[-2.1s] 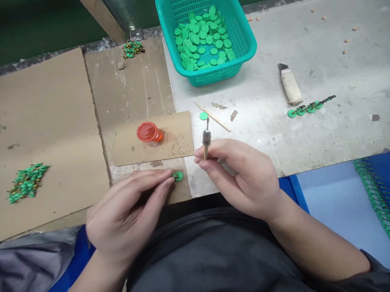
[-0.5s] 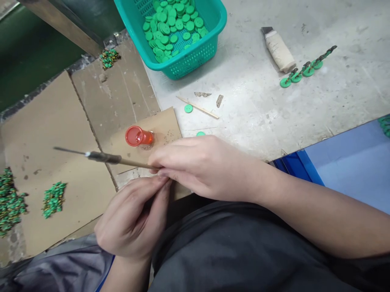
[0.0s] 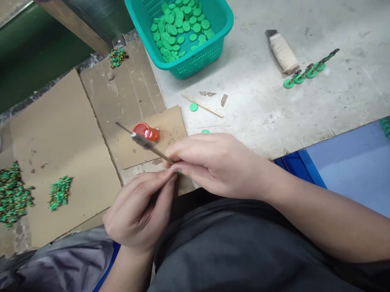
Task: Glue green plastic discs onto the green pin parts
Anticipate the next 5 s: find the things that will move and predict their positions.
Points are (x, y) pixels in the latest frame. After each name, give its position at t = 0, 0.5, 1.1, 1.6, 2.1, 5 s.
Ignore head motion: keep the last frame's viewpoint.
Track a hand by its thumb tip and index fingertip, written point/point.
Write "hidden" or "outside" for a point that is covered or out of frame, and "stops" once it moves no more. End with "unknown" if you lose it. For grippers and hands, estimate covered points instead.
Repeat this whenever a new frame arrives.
wooden-handled glue brush: (152, 148) (153, 165) (191, 119) (227, 134) (228, 131) hidden
green plastic disc: hidden hidden (180, 170) (175, 183) (180, 187) hidden
green and gold pin part: hidden hidden (176, 172) (163, 183) (166, 186) hidden
left hand: (170, 177)/(175, 173) (170, 178)/(174, 178) (172, 179)/(174, 173) (145, 191)/(147, 193) (146, 192)/(145, 189) unknown
right hand: (170, 171)/(161, 174) (171, 174)/(164, 182) (179, 147)/(172, 155) (202, 159)/(198, 163) (202, 155)/(209, 160) (163, 51)/(167, 44)

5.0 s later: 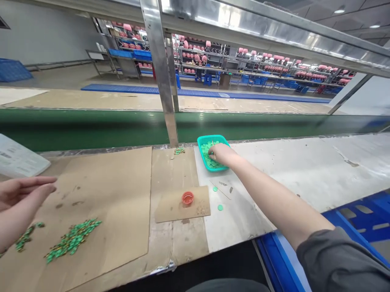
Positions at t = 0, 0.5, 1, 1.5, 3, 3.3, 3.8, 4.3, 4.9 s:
wooden-handled glue brush: hidden (222, 144) (222, 226) (216, 227) (200, 183) (209, 182) (221, 185) (225, 222) (222, 221)
right hand: (207, 158)/(209, 155) (218, 154)/(215, 156) (207, 226)/(203, 228) (203, 230)/(202, 231) (189, 190)/(190, 198) (197, 190)/(195, 195) (209, 192)/(207, 197) (203, 227)/(202, 230) (200, 228)/(201, 232)

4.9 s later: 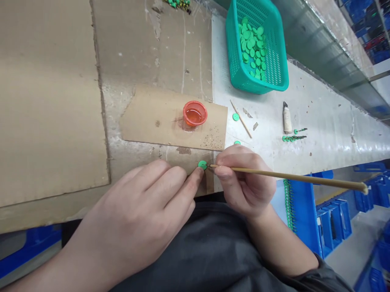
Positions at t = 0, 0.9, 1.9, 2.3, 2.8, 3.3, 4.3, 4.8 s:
wooden-handled glue brush: (277, 175) (320, 109) (285, 122) (281, 139) (286, 191) (282, 188) (274, 176) (295, 137)
left hand: (188, 191)/(196, 177) (188, 192)/(198, 171) (187, 189)/(199, 171) (186, 189)/(199, 172) (187, 190)/(200, 169) (188, 191)/(198, 170) (181, 185)/(198, 172) (179, 174)/(163, 166)
right hand: (215, 171)/(216, 177) (236, 115)/(228, 125) (239, 126)/(235, 134) (239, 137)/(236, 142) (223, 176)/(219, 181) (218, 176)/(215, 182) (249, 159)/(243, 141) (270, 150)/(299, 144)

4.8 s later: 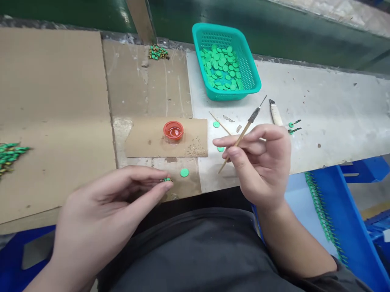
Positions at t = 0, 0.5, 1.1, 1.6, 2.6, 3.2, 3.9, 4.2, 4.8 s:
wooden-handled glue brush: (242, 135) (224, 146) (224, 143) (221, 145) (183, 130) (181, 136) (170, 155) (184, 151) (185, 157)
green and gold pin part: (167, 179) (178, 172) (180, 171) (187, 172) hidden hidden hidden hidden hidden
left hand: (163, 179)/(154, 175) (166, 170)/(169, 172) (167, 172)/(175, 172) (177, 177)/(187, 177) (172, 182)/(188, 170) (172, 182)/(181, 173) (169, 184)/(181, 175) (173, 182)/(181, 176) (174, 182)/(188, 173)
right hand: (230, 150)/(240, 141) (220, 158)/(220, 162) (221, 159)/(221, 161) (220, 159)/(220, 163) (201, 156)/(191, 165) (199, 158)/(192, 167) (194, 165)/(185, 174) (199, 164)/(189, 171) (197, 170)/(193, 179)

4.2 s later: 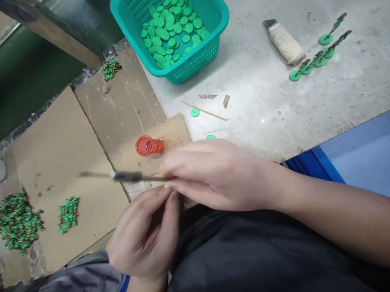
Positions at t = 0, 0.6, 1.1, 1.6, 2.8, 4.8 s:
wooden-handled glue brush: (141, 178) (146, 184) (180, 127) (235, 139) (207, 137) hidden
green plastic disc: hidden hidden (181, 183) (177, 194) hidden hidden
green and gold pin part: hidden hidden (178, 185) (169, 196) hidden hidden
left hand: (174, 195)/(173, 190) (175, 195)/(176, 188) (174, 193)/(176, 187) (157, 200)/(160, 201) unknown
right hand: (169, 184)/(163, 193) (168, 191)/(172, 200) (173, 171)/(176, 178) (209, 170)/(218, 177) (202, 159)/(211, 154) unknown

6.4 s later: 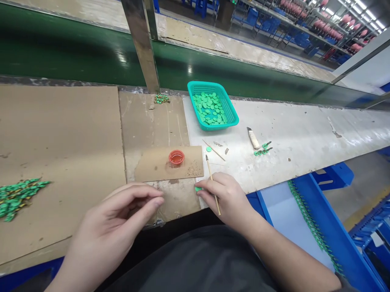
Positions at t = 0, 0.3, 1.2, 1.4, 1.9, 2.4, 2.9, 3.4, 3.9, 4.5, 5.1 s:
wooden-handled glue brush: (213, 186) (218, 205) (199, 143) (193, 145) (219, 155) (225, 164) (223, 207) (214, 212) (216, 212) (226, 187) (228, 166)
green plastic disc: (198, 189) (189, 192) (186, 190) (185, 191) (184, 191) (185, 191) (184, 191) (183, 191) (183, 191) (182, 191) (186, 191)
left hand: (161, 197)/(153, 198) (173, 214)/(188, 200) (159, 226)/(188, 197) (159, 224)/(187, 196) (164, 224)/(187, 196) (167, 226)/(188, 197) (169, 226)/(187, 198) (173, 221)/(187, 199) (174, 220)/(188, 198) (171, 222)/(187, 196) (171, 226)/(187, 194)
right hand: (199, 189)/(196, 189) (201, 190)/(194, 187) (177, 148)/(181, 159) (174, 151)/(181, 162) (198, 159)/(197, 165) (205, 166)/(203, 169) (201, 198)/(195, 194) (192, 206)/(186, 203) (191, 203)/(191, 205) (206, 184)/(203, 183) (207, 169)/(205, 172)

